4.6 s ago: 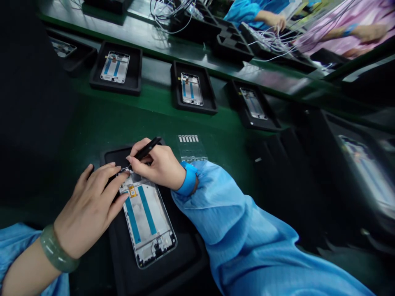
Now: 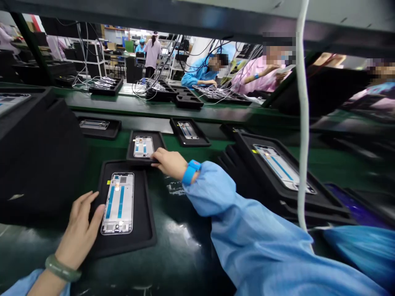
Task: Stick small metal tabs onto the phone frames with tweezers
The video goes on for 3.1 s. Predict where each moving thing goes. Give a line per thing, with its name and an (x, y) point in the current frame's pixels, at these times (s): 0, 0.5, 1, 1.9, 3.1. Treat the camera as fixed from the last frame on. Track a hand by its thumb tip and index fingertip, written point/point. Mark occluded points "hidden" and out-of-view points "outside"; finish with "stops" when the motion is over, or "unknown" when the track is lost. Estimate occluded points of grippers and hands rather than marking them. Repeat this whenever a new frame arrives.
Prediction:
black tweezers: hidden (142, 244) hidden hidden (177, 168)
black tray with phone frame: (144, 147) (120, 211) (118, 214) hidden hidden
black tray with phone frame: (188, 131) (188, 131) (186, 131) (137, 206) (143, 217)
left hand: (101, 208)/(98, 194) (101, 203)/(95, 190) (101, 205)/(95, 189) (104, 208)/(101, 191) (181, 171)/(175, 159)
right hand: (153, 165)/(151, 160) (135, 241)/(134, 224) (182, 149)/(182, 144) (121, 293)/(127, 284) (184, 171)/(179, 165)

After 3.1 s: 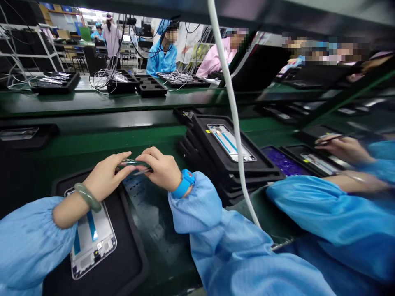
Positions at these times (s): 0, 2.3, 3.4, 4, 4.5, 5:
black tweezers: (133, 163) (141, 175) (142, 164) (146, 159) (142, 160) (134, 171)
clear plastic sheet of metal tabs: (139, 179) hidden (127, 186) (130, 187) (129, 187) (131, 196)
right hand: (139, 165)/(135, 159) (113, 186)/(119, 178) (122, 164)/(127, 169) (124, 163)/(131, 171) (124, 168)/(125, 171) (119, 184)/(117, 183)

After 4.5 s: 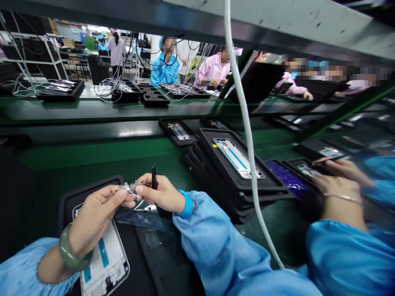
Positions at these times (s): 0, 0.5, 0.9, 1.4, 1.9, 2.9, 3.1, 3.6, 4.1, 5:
black tweezers: (154, 179) (147, 191) (143, 198) (154, 204) outside (182, 168) (181, 168) (180, 166) (181, 165) (111, 174)
clear plastic sheet of metal tabs: (139, 207) (142, 218) (140, 223) (139, 219) (327, 209) (164, 179) stops
small metal tab: hidden hidden hidden hidden hidden hidden hidden (167, 176) (169, 168) (92, 194)
left hand: (128, 189)/(131, 193) (129, 192)/(128, 202) (137, 206)/(132, 198) (128, 193)/(128, 188) (113, 181)/(125, 180) (172, 211)/(171, 192) (168, 213)/(171, 192) (169, 213)/(171, 192) (171, 210)/(173, 194) (77, 217)/(76, 201)
right hand: (137, 188)/(136, 189) (133, 207)/(128, 203) (131, 213)/(127, 210) (140, 225)/(134, 200) (190, 194)/(186, 184) (174, 164)/(175, 167) (173, 164)/(174, 167) (172, 163)/(174, 165) (176, 159)/(175, 161) (95, 174)/(100, 172)

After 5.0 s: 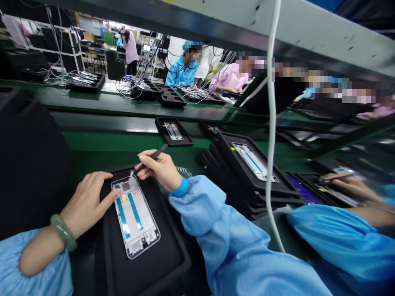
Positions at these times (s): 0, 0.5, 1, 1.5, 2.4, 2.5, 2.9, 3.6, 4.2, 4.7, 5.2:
black tweezers: (150, 159) (135, 165) (135, 166) (135, 166) (135, 167) (138, 165) (140, 163) (137, 169) (133, 173) (132, 171) (135, 168)
small metal tab: (132, 173) (122, 182) (123, 184) (123, 184) hidden hidden hidden hidden hidden hidden hidden
left hand: (119, 191)/(115, 179) (120, 203)/(119, 194) (120, 204)/(119, 195) (120, 205)/(121, 193) (120, 203)/(128, 187) (121, 203)/(128, 188) (122, 203)/(126, 187) (122, 202)/(126, 185) (122, 202)/(125, 186) (122, 203)/(125, 185) (124, 211)/(126, 186)
right hand: (140, 157)/(139, 157) (125, 167)/(126, 168) (124, 167)/(125, 170) (123, 169)/(125, 171) (123, 174)/(122, 173) (127, 166)/(127, 167) (126, 170)/(128, 167) (126, 174)/(125, 171) (124, 176)/(122, 173) (123, 176)/(120, 173) (124, 173)/(125, 171)

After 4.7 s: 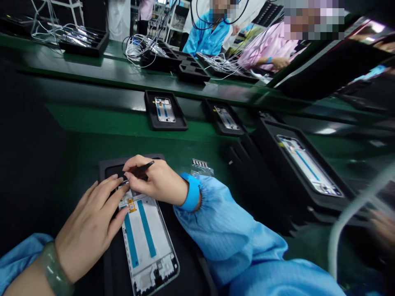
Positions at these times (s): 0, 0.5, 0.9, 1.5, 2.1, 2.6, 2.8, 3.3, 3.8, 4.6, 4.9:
black tweezers: (140, 169) (144, 164) (142, 166) (140, 164) (141, 164) (149, 149) (138, 160) hidden hidden (188, 220) (234, 186)
black tray with phone frame: (147, 237) (147, 237) (147, 237) (147, 237) (147, 237) (147, 237) (148, 233) (111, 108) (77, 97) stops
black tray with phone frame: (165, 110) (165, 110) (165, 110) (165, 110) (165, 110) (165, 110) (165, 110) (165, 110) (135, 103) (135, 225) (129, 232)
left hand: (126, 209)/(131, 185) (128, 220)/(131, 187) (129, 218)/(132, 186) (129, 217)/(132, 186) (129, 215)/(131, 186) (128, 210)/(132, 187) (126, 211)/(133, 186) (121, 208)/(110, 177) (116, 205)/(109, 177) (92, 185)/(79, 161) unknown
right hand: (128, 176)/(123, 172) (129, 171)/(130, 168) (128, 173)/(127, 170) (125, 173)/(125, 171) (130, 169)/(127, 165) (142, 155)/(138, 152) (142, 163)/(140, 157) (146, 97)/(152, 97) (153, 112)/(158, 110) (183, 229)/(185, 224) (228, 177)/(216, 191)

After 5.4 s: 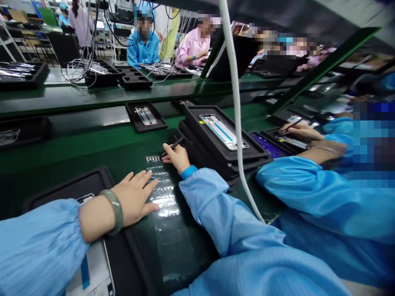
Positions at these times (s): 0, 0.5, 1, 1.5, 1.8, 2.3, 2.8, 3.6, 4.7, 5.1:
black tweezers: (173, 147) (170, 148) (166, 148) (164, 148) (162, 150) (165, 146) (143, 149) (84, 171) (82, 177) (84, 172)
small metal tab: hidden hidden hidden hidden (153, 160) (155, 156) (119, 172) (68, 200) (70, 205) hidden
left hand: (159, 205)/(158, 180) (161, 209)/(162, 186) (162, 210)/(163, 188) (162, 210)/(163, 189) (162, 210)/(163, 189) (163, 211)/(163, 189) (128, 175)/(126, 186) (62, 232)/(63, 216) (61, 232)/(75, 210) (64, 231)/(74, 209)
right hand: (164, 145)/(166, 147) (162, 144)/(164, 149) (157, 146)/(160, 150) (155, 146)/(159, 149) (155, 146)/(158, 150) (158, 142)/(159, 146) (128, 144)/(131, 153) (62, 177)/(75, 178) (59, 188)/(71, 190) (59, 182)/(72, 180)

